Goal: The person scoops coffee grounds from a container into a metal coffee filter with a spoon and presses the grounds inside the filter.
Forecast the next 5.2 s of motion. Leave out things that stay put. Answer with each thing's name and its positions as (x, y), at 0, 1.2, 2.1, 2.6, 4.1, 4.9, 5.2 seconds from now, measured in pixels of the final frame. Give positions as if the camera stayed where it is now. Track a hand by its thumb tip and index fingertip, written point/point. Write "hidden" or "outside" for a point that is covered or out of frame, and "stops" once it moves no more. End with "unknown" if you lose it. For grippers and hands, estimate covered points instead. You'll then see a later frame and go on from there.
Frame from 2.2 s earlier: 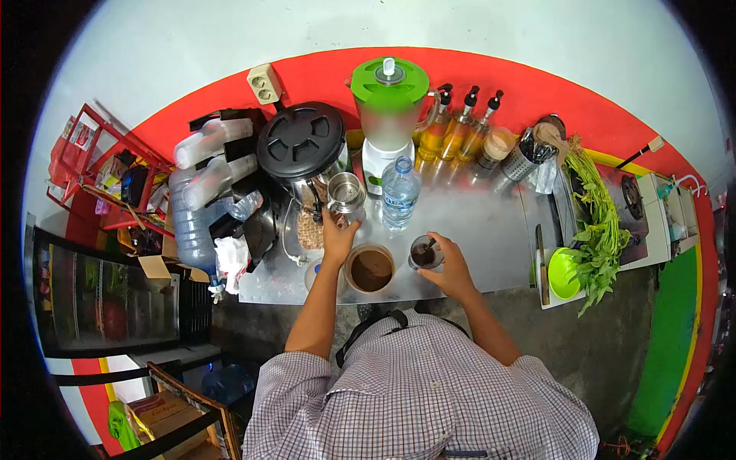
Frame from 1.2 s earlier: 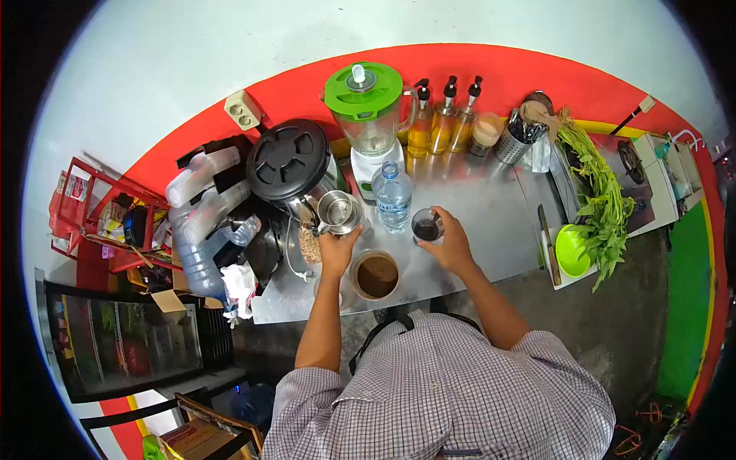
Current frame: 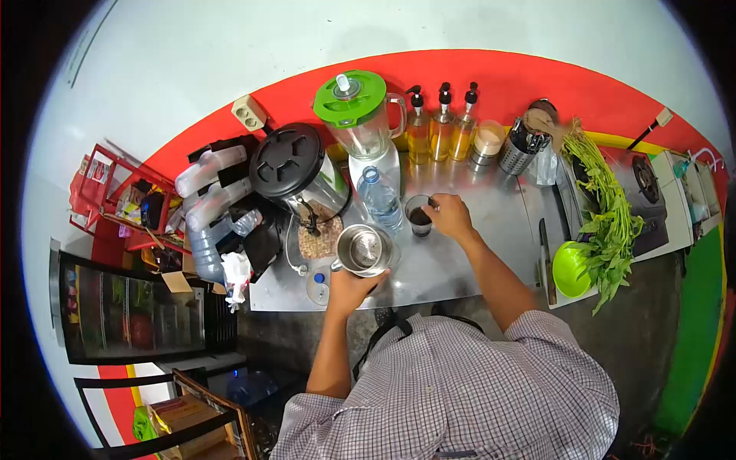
metal coffee filter cup: (363, 250) (417, 258) (415, 255) (415, 256) (415, 256) (422, 256) (408, 259)
long metal spoon: (430, 202) (440, 207) (442, 214) (445, 221) (449, 249) (432, 256) (432, 256)
round plastic container of coffee grounds: (357, 274) (357, 274) (357, 274) (357, 274) (337, 267) (324, 268) (323, 267)
left hand: (386, 272)/(371, 254) (427, 279)/(413, 249) (423, 286)/(402, 247) (398, 300)/(373, 258) (323, 282)/(315, 267) (383, 280)/(382, 253) (330, 276)/(320, 258)
right hand: (422, 209)/(431, 204) (448, 210)/(446, 206) (454, 220)/(453, 214) (459, 226)/(456, 220) (439, 253)/(440, 241) (407, 279)/(423, 250) (395, 283)/(407, 254)

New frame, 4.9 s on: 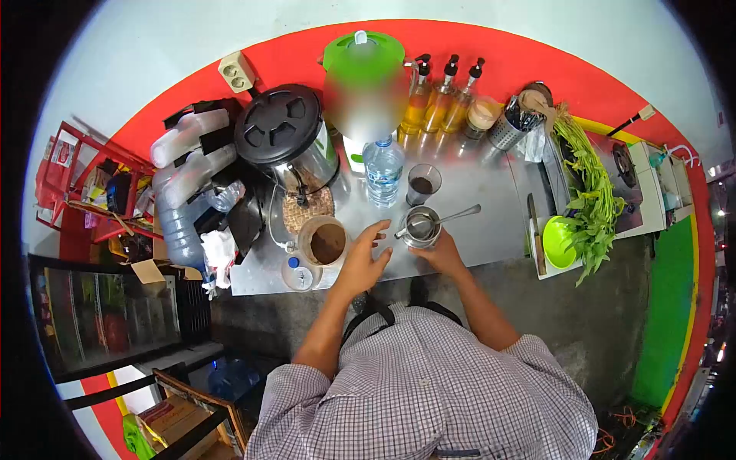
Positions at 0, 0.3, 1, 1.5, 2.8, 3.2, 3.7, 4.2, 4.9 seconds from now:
metal coffee filter cup: (422, 227) (408, 230) (375, 237) (375, 240) (381, 235) (383, 239) (381, 235) (374, 234) (368, 234)
white power cord with plug: (289, 246) (289, 246) (289, 246) (283, 243) (264, 179) (266, 174) (275, 178) (275, 178) (265, 177)
left hand: (390, 252)/(388, 223) (332, 250)/(322, 231) (326, 280)/(297, 257) (313, 272)/(290, 242) (271, 182)/(270, 184) (275, 180)/(269, 178) (285, 185)/(288, 197) (280, 184)/(283, 190) (318, 288)/(293, 255)
right hand: (409, 250)/(422, 220) (396, 255)/(407, 225) (362, 262)/(374, 236) (359, 263)/(373, 240) (362, 255)/(377, 233) (362, 257)/(376, 241) (362, 256)/(375, 240) (362, 250)/(372, 236) (360, 253)/(371, 230)

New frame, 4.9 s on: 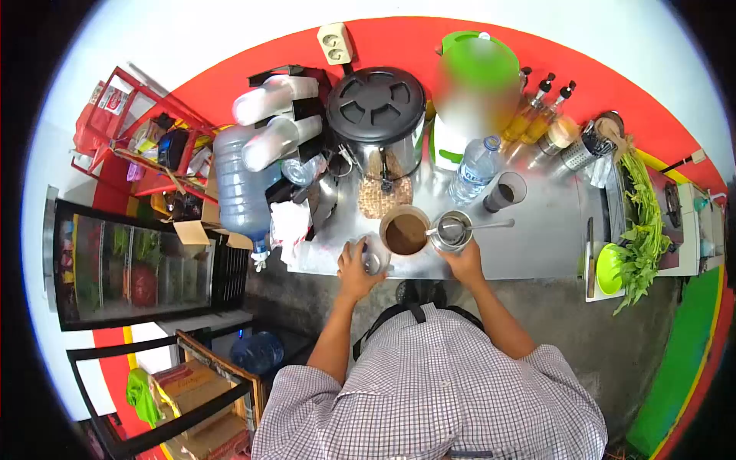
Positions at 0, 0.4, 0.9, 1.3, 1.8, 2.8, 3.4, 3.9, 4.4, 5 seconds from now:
metal coffee filter cup: (452, 231) (457, 239) (453, 235) (454, 235) (451, 233) (422, 241) stops
long metal spoon: (480, 225) (480, 225) (480, 225) (480, 225) (480, 225) (480, 225) (480, 225) (442, 237) (450, 242) (368, 263)
round plastic container of coffee grounds: (405, 230) (405, 230) (405, 230) (405, 230) (405, 230) (378, 243) (376, 240) (380, 243) (374, 244) (364, 251)
clear round lid with blue cap: (371, 256) (360, 249) (339, 247) (342, 245) (331, 246) stops
left hand: (384, 277)/(364, 239) (373, 263)/(346, 236) (353, 264)/(314, 239) (338, 256)/(297, 242) (391, 269)/(368, 223) (388, 273)/(357, 220) (414, 272)/(396, 218) (396, 268)/(379, 227) (385, 271)/(357, 220) (375, 279)/(347, 229)
right hand: (437, 249)/(451, 227) (440, 258)/(454, 236) (435, 254)/(449, 235) (434, 252)/(450, 236) (432, 251)/(450, 231) (412, 262)/(430, 232) (433, 266)/(447, 229) (451, 237)/(449, 233) (467, 252)/(463, 245) (368, 277)/(369, 268)

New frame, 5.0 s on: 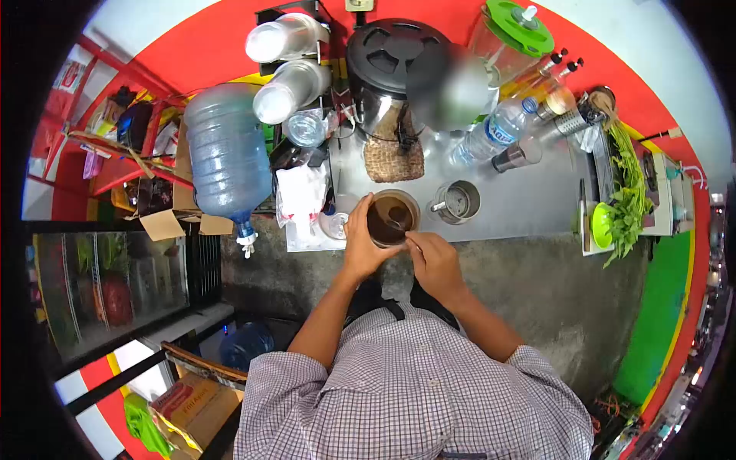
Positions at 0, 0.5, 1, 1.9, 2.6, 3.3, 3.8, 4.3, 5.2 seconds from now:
long metal spoon: (401, 230) (402, 233) (417, 237) (525, 221) (543, 213) (557, 214) (551, 225) (539, 230) (561, 204)
left hand: (405, 248)/(369, 195) (404, 245)/(367, 193) (403, 249)/(367, 195) (407, 241)/(375, 194) (450, 224)/(440, 192) (443, 214)/(438, 202) stops
right hand: (409, 246)/(409, 235) (411, 227)/(410, 224) (438, 232)/(431, 231) (520, 209)/(509, 206) (516, 205)/(508, 201) (506, 224)/(506, 215) (500, 233)/(501, 221) (495, 230)/(494, 218) (508, 224)/(502, 213)

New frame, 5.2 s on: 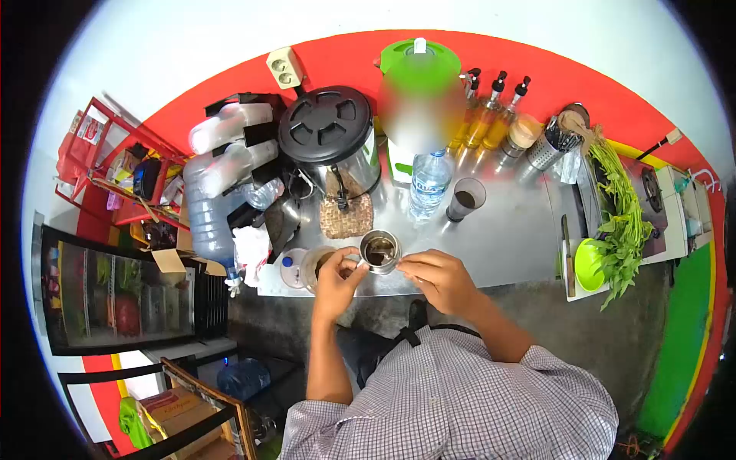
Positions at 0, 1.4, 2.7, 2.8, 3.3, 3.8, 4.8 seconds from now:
long metal spoon: (392, 258) (377, 266) (383, 266) (378, 268) (376, 267) (384, 263) (373, 271)
left hand: (366, 267)/(360, 253) (367, 273)/(365, 244) (368, 273)/(361, 248) (369, 274)/(361, 249) (369, 271)/(362, 247) (361, 267)/(362, 244) (350, 246)/(363, 237)
right hand: (410, 278)/(400, 267) (390, 285)/(381, 275) (397, 290)/(389, 277) (390, 295)/(382, 284) (387, 294)/(379, 284) (394, 288)/(390, 275) (387, 292)/(383, 280)

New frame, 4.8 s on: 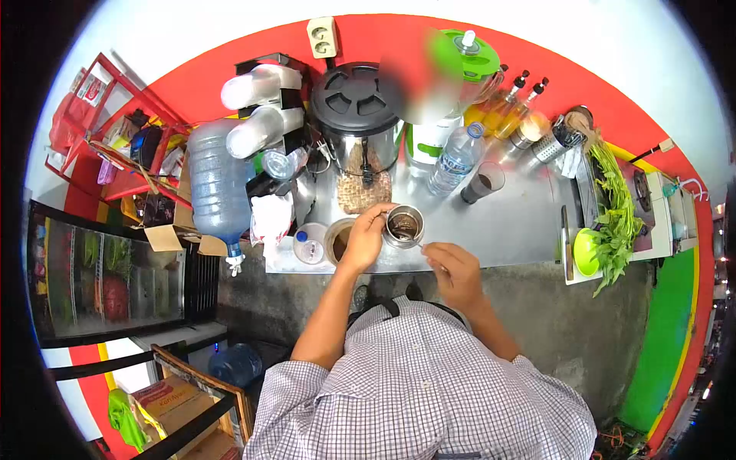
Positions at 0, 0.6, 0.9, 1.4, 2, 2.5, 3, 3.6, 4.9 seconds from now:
left hand: (382, 218)/(394, 210) (395, 207)/(398, 206) (399, 207)/(402, 207) (400, 204)/(403, 209) (393, 229)/(386, 203) (407, 248)/(392, 204) (394, 240)/(397, 200) (391, 226)/(394, 194) (394, 202)/(408, 196)
right hand: (428, 261)/(425, 250) (431, 250)/(428, 241) (431, 239)/(429, 230) (428, 250)/(424, 240) (419, 259)/(415, 249) (418, 260)/(410, 249) (419, 263)/(412, 252) (417, 256)/(412, 242) (418, 256)/(412, 246)

